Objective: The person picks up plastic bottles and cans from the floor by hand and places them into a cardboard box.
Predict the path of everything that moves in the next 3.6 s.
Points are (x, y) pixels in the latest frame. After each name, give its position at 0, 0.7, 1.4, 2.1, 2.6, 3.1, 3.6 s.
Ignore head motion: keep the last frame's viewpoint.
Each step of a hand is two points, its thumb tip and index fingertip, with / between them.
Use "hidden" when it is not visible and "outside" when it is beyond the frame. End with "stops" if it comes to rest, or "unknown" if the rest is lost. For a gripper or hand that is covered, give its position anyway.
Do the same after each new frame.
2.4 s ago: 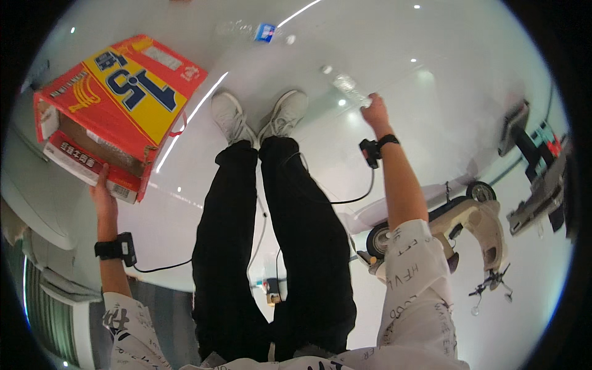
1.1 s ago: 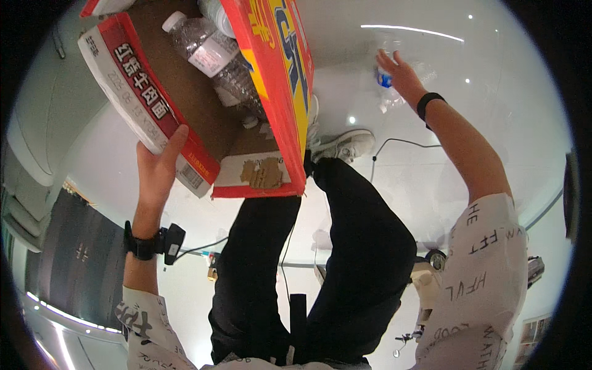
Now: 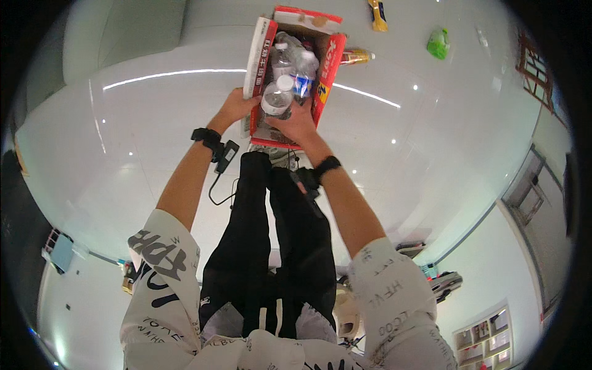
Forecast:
red and yellow cardboard box: (294, 79) (213, 39) (218, 3) (228, 12) outside outside outside
clear bottle with pale label: (290, 43) (212, 11) hidden hidden outside hidden hidden
clear bottle with blue label: (302, 81) (232, 43) (231, 23) outside (281, 4) (293, 5) (297, 16)
clear bottle with white label: (278, 98) (208, 58) outside (212, 15) (250, 18) (264, 15) (264, 17)
iced tea bottle with red and gold label: (356, 57) (356, 57) (339, 64) (340, 41) outside outside outside
yellow bottle with dark blue label: (377, 14) (377, 14) (377, 14) (358, 26) outside outside outside
left hand: (260, 97)/(257, 94) (193, 69)/(181, 74) (184, 19)/(169, 22) (198, 23)/(192, 25) (239, 25)/(234, 28) (248, 22)/(243, 25) (252, 16)/(247, 19)
right hand: (267, 122)/(284, 94) (339, 106)/(338, 106) (329, 64)/(327, 70) (332, 48)/(342, 43) outside outside outside

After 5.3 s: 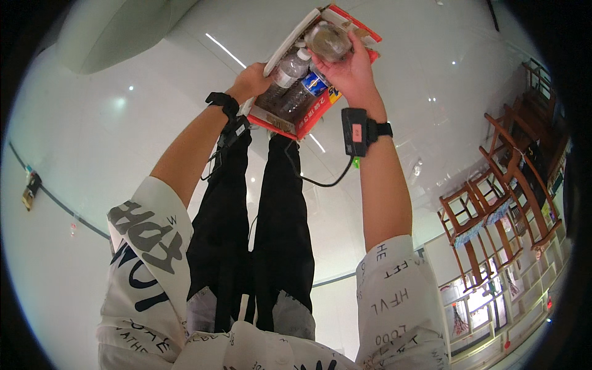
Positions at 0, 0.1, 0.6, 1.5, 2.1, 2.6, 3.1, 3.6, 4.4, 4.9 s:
red and yellow cardboard box: (307, 76) (307, 76) (285, 65) (357, 29) (375, 49) (387, 10) outside (325, 19) (367, 59) (384, 71)
clear bottle with blue label: (309, 91) (309, 91) (288, 82) (355, 34) (388, 64) hidden hidden hidden (391, 61) (405, 60)
clear bottle with white label: (286, 79) (286, 78) (262, 72) (344, 18) (374, 49) (341, 4) outside outside (358, 47) (367, 67)
iced tea bottle with red and gold label: (327, 42) (325, 41) (289, 33) outside (413, 24) (391, 6) outside outside (377, 24) (376, 39)
yellow bottle with dark blue label: hidden hidden (315, 42) (402, 13) (425, 37) (410, 22) outside outside (398, 34) (397, 38)
large green tea bottle: (356, 163) (356, 163) (356, 163) (356, 163) (340, 156) (523, 146) (351, 19) (324, 33) (426, 99) (412, 91)
clear ribbed water bottle: (417, 168) (417, 168) (417, 168) (417, 168) (417, 168) (417, 168) (417, 168) (417, 168) (429, 127) (388, 126)
left hand: (275, 76)/(272, 70) (276, 76)/(272, 69) (254, 66)/(249, 62) (327, 18)/(314, 2) (361, 31)/(357, 18) (348, 32)/(339, 32) outside (281, 14)/(279, 8) (329, 53)/(313, 51) (355, 97)/(353, 94)
right hand: (349, 36)/(329, 32) (344, 41)/(334, 37) (356, 108)/(346, 106) (302, 155)/(312, 162) (299, 132)/(305, 146) (400, 95)/(434, 115) (395, 83)/(399, 82) (373, 171)/(372, 165) (413, 122)/(430, 112) (388, 124)/(383, 101)

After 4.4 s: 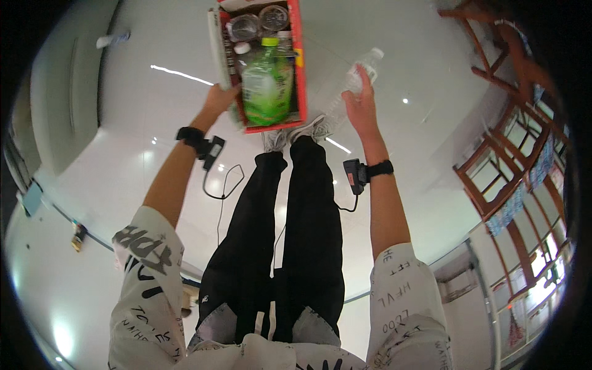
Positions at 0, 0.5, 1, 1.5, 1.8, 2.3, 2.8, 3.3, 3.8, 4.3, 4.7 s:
red and yellow cardboard box: (261, 65) (270, 69) (275, 75) (268, 53) (271, 41) (297, 8) (259, 9) outside outside (357, 15) (364, 16)
clear bottle with blue label: (286, 48) (279, 43) (284, 55) (277, 33) (287, 26) outside outside outside outside hidden hidden
clear bottle with white label: (244, 61) (254, 78) (255, 84) (246, 65) (260, 59) (282, 16) hidden hidden hidden (358, 27) (358, 30)
iced tea bottle with red and gold label: (244, 28) (242, 47) (248, 51) (238, 29) (247, 26) outside outside outside outside (320, 5) (321, 9)
yellow bottle with dark blue label: (274, 18) (260, 27) (266, 32) (260, 11) (265, 8) outside outside outside outside outside outside
large green tea bottle: (267, 85) (238, 97) (244, 108) (233, 67) (270, 3) hidden hidden hidden hidden outside outside
clear ribbed water bottle: (352, 91) (254, 141) (263, 127) (244, 117) (281, 87) (315, 33) (276, 26) (292, 23) (419, 40) (421, 49) (420, 53)
left hand: (220, 88)/(212, 94) (259, 113)/(261, 109) (260, 111)/(261, 114) (249, 87)/(247, 87) (256, 82)/(257, 86) (283, 27)/(280, 36) (256, 27)/(255, 35) (250, 11)/(243, 28) (343, 5)/(340, 19) (371, 34)/(370, 47) (376, 40)/(372, 53)
right hand: (337, 95)/(348, 71) (261, 136)/(253, 113) (268, 151)/(271, 136) (258, 151)/(249, 108) (291, 127)/(277, 84) (419, 57)/(414, 65) (417, 108)/(418, 117) (376, 60)/(381, 56) (408, 21)/(412, 18) outside outside

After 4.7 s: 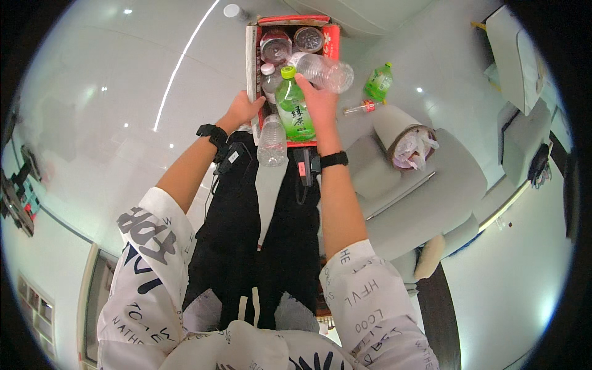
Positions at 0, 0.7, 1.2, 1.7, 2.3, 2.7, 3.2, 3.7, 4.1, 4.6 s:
red and yellow cardboard box: (292, 81) (269, 80) (249, 77) (202, 104) (251, 87) (305, 77) (332, 75) (318, 71) (266, 84) (193, 110)
clear bottle with white label: (270, 83) (249, 81) (230, 81) (231, 85) (232, 91) (284, 84) (308, 81) (295, 84) hidden hidden
iced tea bottle with red and gold label: (276, 46) (253, 38) (228, 34) (141, 55) (224, 46) (284, 34) (269, 34) (254, 34) (243, 35) (121, 72)
yellow bottle with dark blue label: (308, 40) (287, 35) (266, 30) (192, 32) (262, 37) (314, 33) (320, 22) (296, 29) (277, 35) (156, 58)
large green tea bottle: (295, 107) (276, 105) (258, 105) (207, 176) (266, 117) (314, 99) (339, 102) (327, 101) (282, 111) (198, 172)
clear ribbed water bottle: (272, 141) (250, 139) (229, 144) (176, 231) (240, 162) (294, 134) (323, 127) (305, 134) (257, 149) (170, 230)
clear water bottle with white label: (322, 71) (302, 70) (275, 62) (187, 120) (279, 72) (310, 73) (306, 71) (302, 69) (299, 68) (160, 120)
clear bottle with red label: (364, 107) (364, 107) (364, 107) (364, 107) (361, 109) (367, 80) (296, 71) (290, 59) (250, 74) (90, 162)
large green tea bottle: (378, 83) (378, 83) (378, 83) (378, 83) (378, 83) (378, 83) (378, 83) (378, 83) (378, 83) (360, 92)
left hand: (262, 102)/(255, 103) (245, 98)/(239, 98) (225, 100)/(221, 101) (156, 160)/(158, 144) (233, 112)/(230, 114) (279, 93)/(274, 96) (303, 89)/(296, 87) (291, 93)/(285, 94) (251, 106)/(247, 109) (158, 162)/(159, 154)
right hand: (298, 81)/(319, 66) (288, 88)/(311, 70) (325, 56)/(329, 61) (328, 138)/(336, 133) (357, 120)/(362, 119) (391, 96)/(400, 69) (312, 60)/(320, 44) (311, 47)/(329, 33) (377, 130)/(374, 134) (350, 105)/(365, 101)

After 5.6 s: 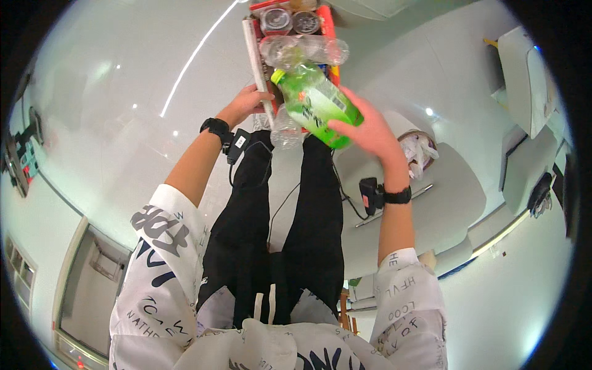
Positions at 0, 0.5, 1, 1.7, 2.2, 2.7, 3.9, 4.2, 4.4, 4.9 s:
red and yellow cardboard box: (294, 60) (323, 62) (322, 61) (313, 63) (303, 61) (321, 66) (327, 8) outside outside outside
iced tea bottle with red and gold label: (276, 21) (304, 18) (304, 19) (295, 16) (298, 17) (301, 18) outside outside hidden hidden
yellow bottle with dark blue label: (306, 22) (334, 21) hidden hidden hidden hidden hidden hidden hidden hidden
large green tea bottle: (286, 100) (338, 75) (338, 77) (327, 81) (318, 84) (335, 90) (338, 31) outside outside outside
clear ribbed water bottle: (287, 129) (318, 130) (316, 131) (312, 132) (300, 129) (317, 133) (317, 57) (291, 22) (300, 11) outside
clear water bottle with white label: (324, 50) (359, 52) (355, 53) (348, 48) (333, 42) (352, 51) (355, 0) outside outside hidden
clear bottle with red label: (280, 50) (321, 43) (324, 38) (317, 30) (300, 25) (323, 35) outside outside outside outside
large green tea bottle: (317, 105) (303, 88) (291, 87) (286, 78) (273, 76) (293, 81) (300, 13) outside outside outside
left hand: (271, 94)/(272, 89) (276, 82)/(292, 80) (273, 70)/(285, 68) (251, 60)/(267, 61) (275, 114)/(278, 99) (301, 126)/(303, 112) (298, 54)/(290, 35) (267, 25)/(251, 5) (243, 15)/(227, 3) unknown
right hand: (334, 123)/(343, 90) (327, 84)/(346, 78) (307, 126)/(340, 83) (325, 100)/(336, 93) (342, 73)/(344, 67) (348, 78)/(349, 75) (350, 26)/(348, 24) outside outside outside

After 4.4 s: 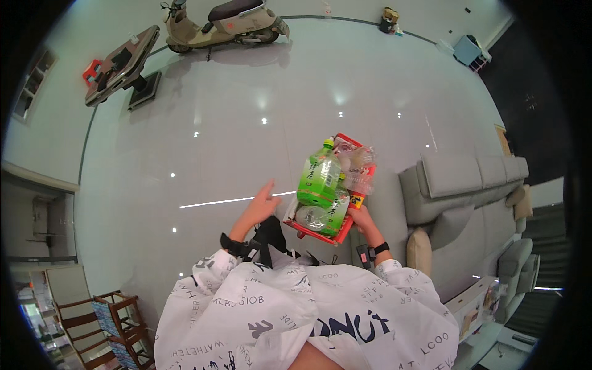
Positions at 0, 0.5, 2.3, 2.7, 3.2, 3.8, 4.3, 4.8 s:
red and yellow cardboard box: (333, 191) (373, 175) (394, 127) (380, 96) (361, 73) (361, 61) (355, 53) (355, 53)
large green tea bottle: (335, 213) (370, 187) (391, 126) (376, 93) (356, 67) (354, 54) (350, 46) (350, 46)
clear ribbed water bottle: (312, 218) (362, 181) (383, 122) (367, 94) (348, 74) (346, 64) (341, 56) (341, 56)
clear water bottle with white label: (359, 181) hidden hidden hidden (392, 138) (388, 136) (380, 126) hidden
clear bottle with red label: (356, 160) (414, 175) (423, 164) (414, 142) (403, 124) (399, 121) (387, 114) hidden
large green tea bottle: (320, 176) (380, 156) (399, 114) (383, 85) (363, 66) (362, 56) (353, 50) (353, 50)
left hand: (279, 201)/(274, 181) (146, 133)/(372, 101) (244, 226)/(245, 229) (224, 192)/(227, 194) (203, 257)/(209, 260) (201, 303)/(209, 306) (228, 275)/(234, 278) (235, 185)/(236, 190)
right hand: (348, 209)/(346, 206) (383, 213)/(383, 208) (393, 190)/(392, 190) (386, 168)/(386, 167) (369, 149)/(367, 149) (365, 145)/(362, 145) (363, 140)/(360, 140) (364, 240)/(359, 240)

